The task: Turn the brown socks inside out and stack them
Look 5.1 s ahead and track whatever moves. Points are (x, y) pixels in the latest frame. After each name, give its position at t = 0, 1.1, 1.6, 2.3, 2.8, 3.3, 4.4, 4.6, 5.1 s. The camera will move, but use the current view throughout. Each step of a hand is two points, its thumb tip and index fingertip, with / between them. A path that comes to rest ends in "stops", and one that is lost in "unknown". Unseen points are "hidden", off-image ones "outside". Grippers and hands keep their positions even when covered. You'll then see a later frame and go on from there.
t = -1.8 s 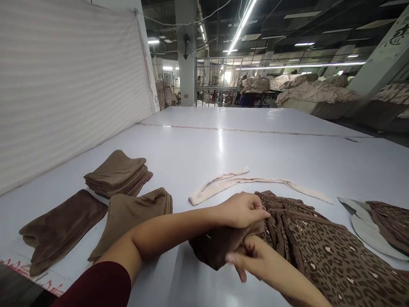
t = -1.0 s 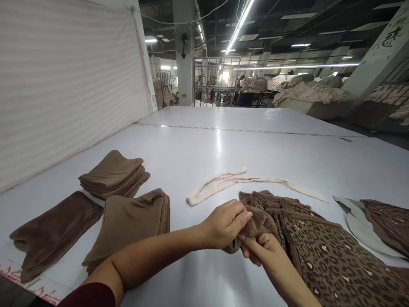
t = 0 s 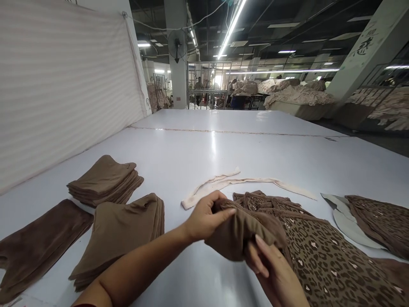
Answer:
plain brown sock: (243, 235) (242, 226) (276, 169) (223, 260) (212, 278) (214, 280) (230, 233) (215, 270) (253, 254)
left hand: (237, 210)/(230, 209) (210, 214)/(215, 220) (211, 201)/(224, 209) (229, 250)/(232, 238) (239, 240)/(226, 255) (237, 243)/(235, 252) (231, 238)/(228, 236) (231, 234)/(222, 248) (220, 245)/(217, 243)
right hand: (258, 239)/(263, 268) (259, 236)/(243, 234) unknown

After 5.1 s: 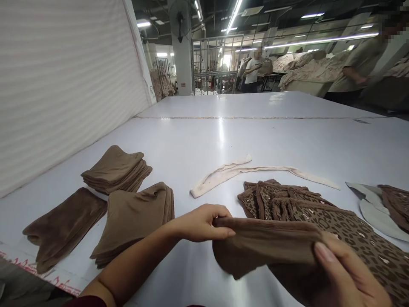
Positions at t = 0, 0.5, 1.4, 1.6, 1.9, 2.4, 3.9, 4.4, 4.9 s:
plain brown sock: (272, 247) (246, 244) (233, 259) (249, 233) (252, 256) (238, 254) (260, 246) (246, 258) (254, 252)
left hand: (234, 236)/(230, 234) (255, 227)/(249, 231) (244, 217)/(236, 224) (261, 256)/(252, 241) (248, 238)/(254, 239) (234, 210)/(239, 221) (223, 222)/(223, 222) (243, 230)/(241, 238) (221, 229)/(220, 227)
right hand: (310, 244)/(304, 241) (251, 253)/(262, 262) (252, 244)/(247, 243) (255, 239)/(246, 229) (266, 243)/(267, 226) (257, 252)/(255, 248) (300, 245)/(290, 236) unknown

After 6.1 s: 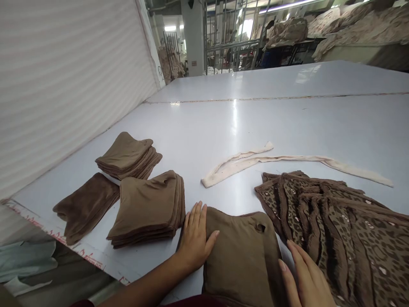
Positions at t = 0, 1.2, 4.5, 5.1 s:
plain brown sock: (238, 258) (153, 211) (220, 219) (220, 219)
leopard-print brown sock: (382, 269) (382, 269) (382, 269) outside
left hand: (214, 230)/(207, 206) (133, 170)/(125, 162) (309, 268)/(321, 251) (353, 282)/(363, 265)
right hand: (285, 266)/(288, 239) (207, 205)/(208, 184) outside outside

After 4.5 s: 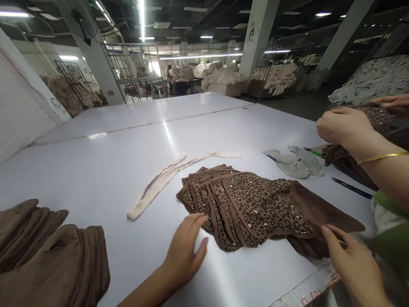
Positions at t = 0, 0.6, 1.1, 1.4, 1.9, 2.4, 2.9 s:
leopard-print brown sock: (268, 207) (259, 211) (257, 207) (235, 235) (168, 252) (172, 261) (178, 268)
left hand: (203, 239)/(207, 220) (232, 227)/(233, 213) (217, 209)/(227, 209) (191, 215)/(195, 214) (152, 268)/(159, 266) (196, 250)/(191, 255) (201, 248)/(198, 259)
right hand: (310, 218)/(309, 227) (301, 223)/(311, 221) (286, 201)/(292, 204) (282, 218)/(277, 202) (200, 244)/(199, 232) (204, 251)/(205, 237) (207, 252)/(206, 238)

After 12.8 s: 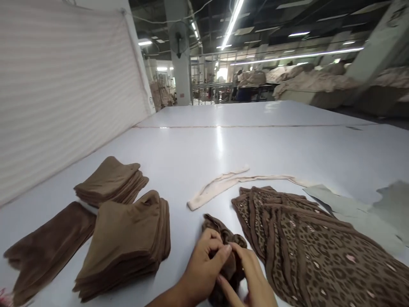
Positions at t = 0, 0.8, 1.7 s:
leopard-print brown sock: (225, 252) (259, 282) (256, 296)
left hand: (225, 243)/(223, 264) (235, 246)/(226, 252) (265, 250)/(258, 266)
right hand: (229, 272)/(229, 247) (289, 255)/(275, 247) (282, 270)/(270, 262)

